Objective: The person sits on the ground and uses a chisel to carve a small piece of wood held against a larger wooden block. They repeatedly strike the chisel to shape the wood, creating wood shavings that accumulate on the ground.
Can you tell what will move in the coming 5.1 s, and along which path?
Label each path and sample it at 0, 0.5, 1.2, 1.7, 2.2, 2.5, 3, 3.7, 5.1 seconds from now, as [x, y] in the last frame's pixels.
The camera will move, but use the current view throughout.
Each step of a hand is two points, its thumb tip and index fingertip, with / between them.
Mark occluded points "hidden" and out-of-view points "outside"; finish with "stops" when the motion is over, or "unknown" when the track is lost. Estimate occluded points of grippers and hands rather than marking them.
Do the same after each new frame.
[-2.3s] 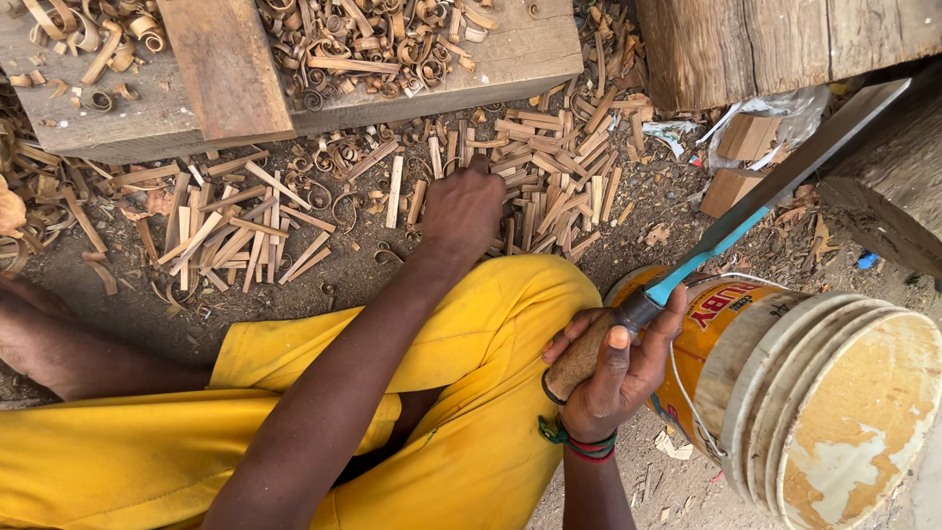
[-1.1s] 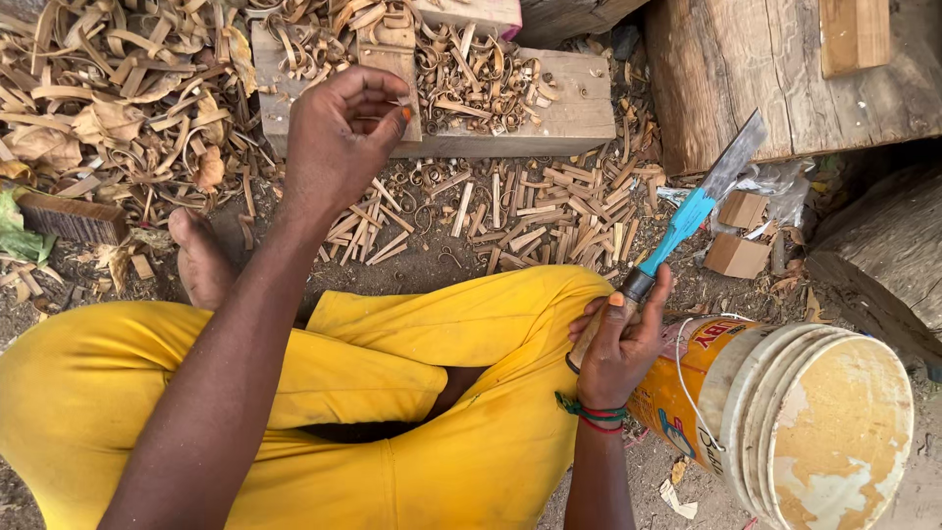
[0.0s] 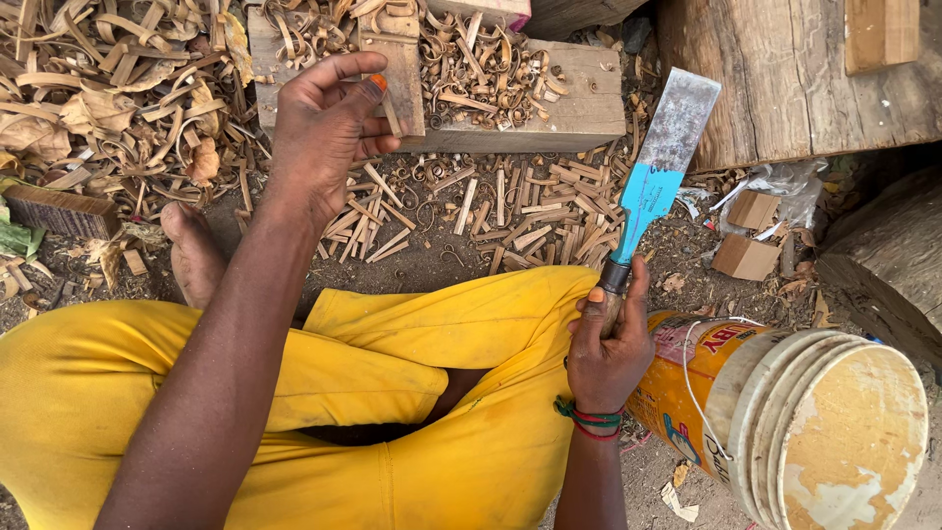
wide chisel with blue blade and wooden handle: [640, 218] [634, 212] [628, 210] [489, 236] [450, 235] [436, 233] [418, 224] [414, 225] [411, 154]
small thin wooden strip: [389, 106] [397, 87] [382, 61] [386, 62] [390, 60] [389, 58] [392, 54] [391, 58] hidden
left hand: [379, 87]/[382, 65] [405, 127]/[391, 53] [390, 112]/[389, 72] [374, 122]/[393, 88] [379, 110]/[390, 89] [386, 143]/[390, 83] [365, 123]/[393, 86] [366, 120]/[392, 83] [395, 130]/[415, 88]
right hand: [596, 288]/[637, 256] [592, 289]/[634, 257] [590, 286]/[629, 254] [479, 324]/[507, 279] [446, 322]/[469, 272] [435, 325]/[454, 270] [418, 319]/[435, 264] [414, 319]/[430, 266] [386, 245]/[405, 193]

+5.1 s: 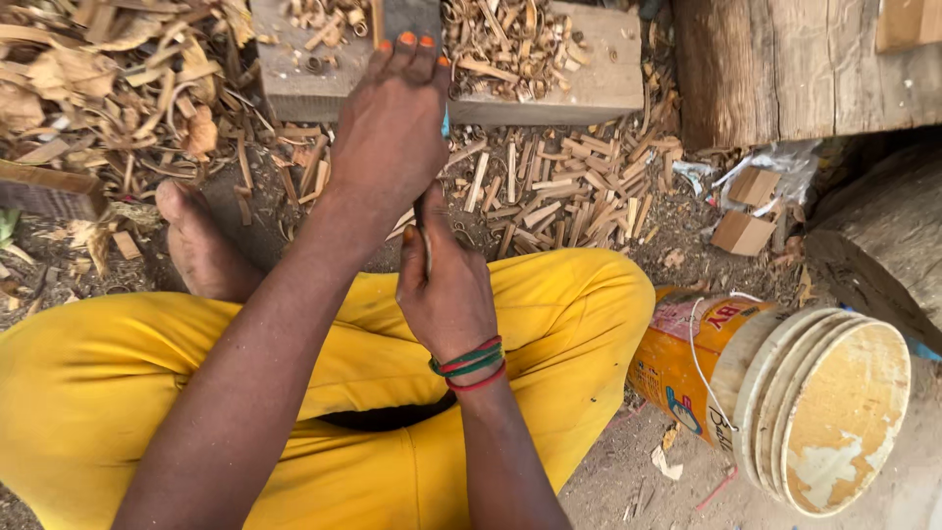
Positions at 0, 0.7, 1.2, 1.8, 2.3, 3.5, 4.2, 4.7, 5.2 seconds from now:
wide chisel with blue blade and wooden handle: [439, 135] [467, 219] [463, 217] [452, 213] [448, 207] [432, 121] [468, 200] [499, 157] [507, 208]
left hand: [419, 108]/[442, 62] [410, 96]/[420, 55] [393, 90]/[425, 56] [385, 87]/[414, 51] [374, 90]/[413, 52] [410, 86]/[427, 48] [405, 96]/[413, 69] [405, 85]/[413, 68] [379, 82]/[400, 65]
right hand: [413, 233]/[434, 178] [461, 305]/[475, 262] [460, 301]/[473, 259] [455, 302]/[464, 258] [453, 297]/[460, 250] [411, 226]/[425, 168] [458, 285]/[474, 239] [483, 242]/[502, 198] [480, 303]/[508, 252]

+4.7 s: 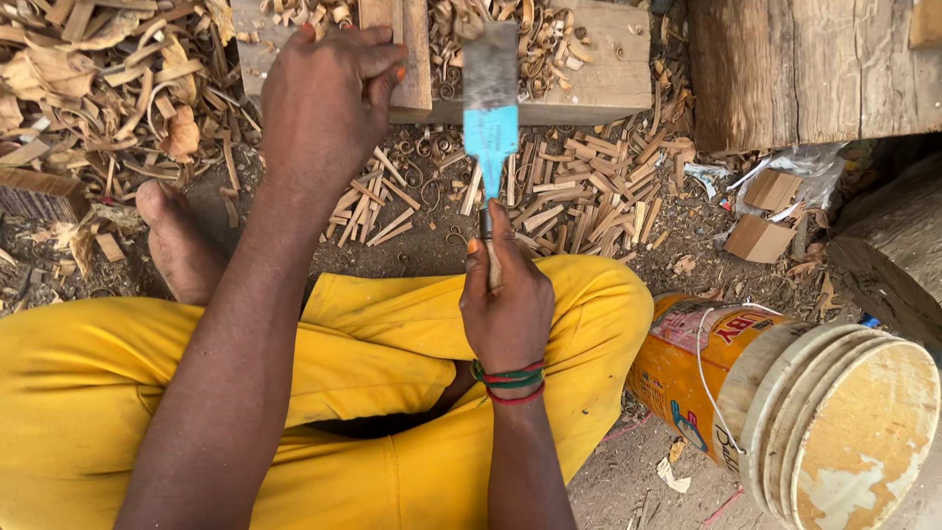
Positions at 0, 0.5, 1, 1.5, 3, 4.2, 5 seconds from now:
wide chisel with blue blade and wooden handle: [490, 156] [499, 210] [440, 169] [459, 200] [418, 166] [463, 213] [454, 213]
left hand: [392, 78]/[400, 60] [365, 75]/[387, 57] [363, 72]/[381, 63] [361, 75]/[392, 50] [412, 108]/[410, 75] [388, 86]/[403, 68] [388, 78]/[405, 62]
right hand: [473, 246]/[492, 199] [468, 311]/[501, 256] [435, 278]/[459, 221] [451, 307]/[471, 253] [407, 282]/[428, 212] [452, 308]/[469, 259] [446, 312]/[464, 257]

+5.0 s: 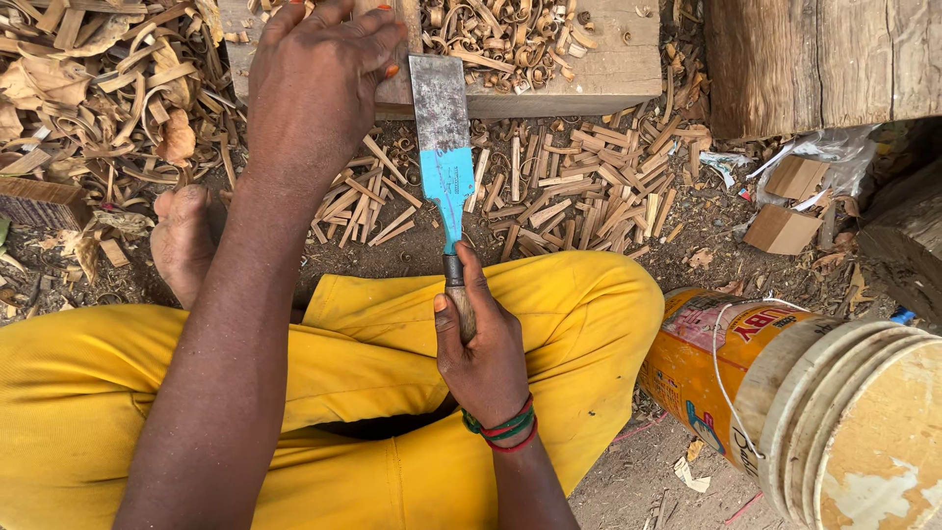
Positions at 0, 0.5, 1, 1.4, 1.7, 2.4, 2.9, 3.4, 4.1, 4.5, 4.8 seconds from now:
wide chisel with blue blade and wooden handle: [450, 202] [446, 217] [434, 210] [427, 202] [425, 157] [488, 207] [458, 211] [440, 217] [433, 215] [431, 209] [434, 196]
small thin wooden strip: [397, 12] [395, 16] [395, 14] [386, 16] [388, 15] [392, 12] [401, 21] [403, 20] [400, 24] [400, 38] [400, 38]
left hand: [380, 62]/[397, 45] [359, 80]/[391, 46] [364, 91]/[390, 42] [378, 114]/[402, 72] [414, 110]/[419, 66] [383, 82]/[408, 46] [379, 70]/[401, 48] [362, 99]/[397, 51] [356, 86]/[392, 53] [393, 118]/[413, 99] [436, 154]/[436, 120]
right hand: [444, 303]/[461, 246] [441, 321]/[459, 261] [432, 320]/[451, 256] [420, 315]/[442, 248] [406, 270]/[431, 203] [466, 305]/[494, 251] [445, 314]/[467, 258] [439, 322]/[457, 267] [432, 321]/[450, 264] [429, 317]/[448, 255] [425, 308]/[448, 251]

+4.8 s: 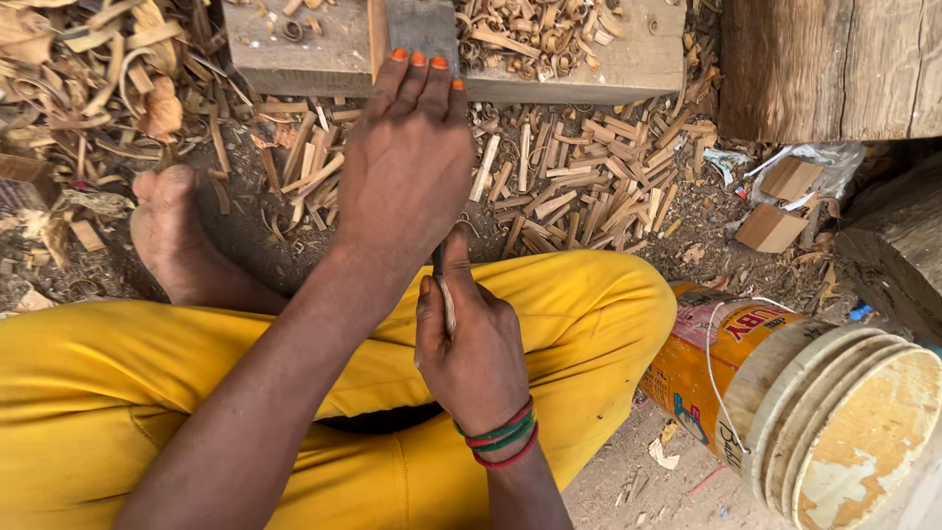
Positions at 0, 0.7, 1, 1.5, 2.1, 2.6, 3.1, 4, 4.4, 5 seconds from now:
wide chisel with blue blade and wooden handle: [439, 169] [486, 167] [477, 217] [440, 184] [424, 99] [466, 217] [447, 199] [434, 152] [434, 129] [508, 177]
left hand: [441, 124]/[442, 86] [326, 65]/[381, 12] [344, 60]/[382, 6] [414, 126]/[417, 91] [374, 51]/outside [368, 60]/outside [372, 59]/[408, 13] [431, 99]/[433, 49] [391, 82]/[419, 22] [412, 69]/[435, 29]
right hand: [429, 288]/[453, 229] [457, 269]/[490, 208] [467, 320]/[487, 265] [428, 303]/[449, 235] [406, 215]/[425, 142] [457, 319]/[478, 264] [445, 304]/[463, 249] [426, 272]/[444, 210] [426, 227]/[452, 162] [490, 275]/[510, 221]

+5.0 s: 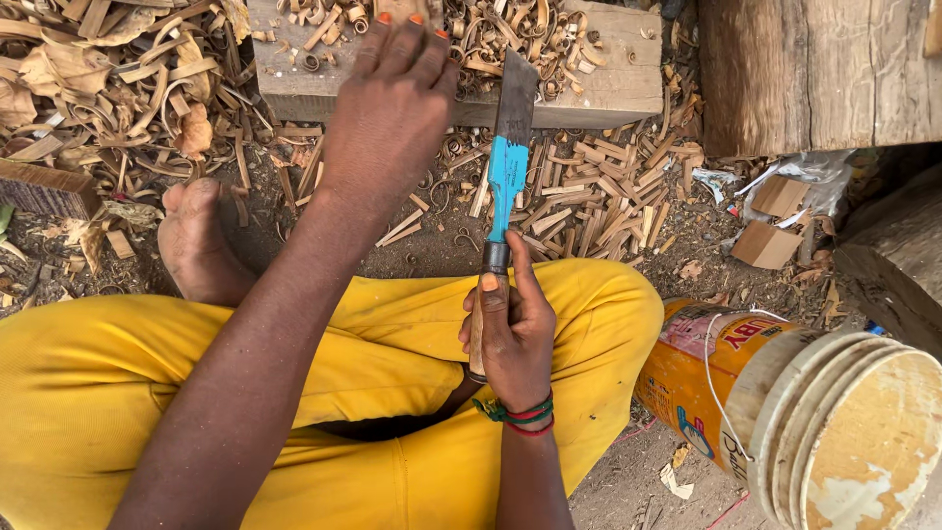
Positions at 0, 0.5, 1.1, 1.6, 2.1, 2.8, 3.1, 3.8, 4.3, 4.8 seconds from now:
wide chisel with blue blade and wooden handle: [505, 188] [495, 197] [478, 218] [458, 209] [455, 204] [456, 143] [493, 195] [475, 211] [473, 212] [460, 213]
small thin wooden strip: hidden [427, 25] [428, 29] [424, 37] [420, 45] hidden hidden [424, 36] stops
left hand: [420, 96]/[441, 62] [408, 74]/[445, 51] [397, 72]/[434, 49] [397, 81]/[438, 31] [420, 144]/[448, 100] [412, 101]/[447, 41] [419, 89]/[434, 53] [403, 85]/[426, 66] [400, 75]/[427, 63] [390, 98]/[422, 66]
right hand: [486, 277]/[507, 231] [472, 292]/[499, 242] [471, 318]/[490, 261] [454, 313]/[470, 257] [446, 313]/[470, 248] [441, 247]/[468, 190] [471, 291]/[498, 240] [461, 310]/[485, 256] [462, 311]/[482, 261] [451, 314]/[471, 261]

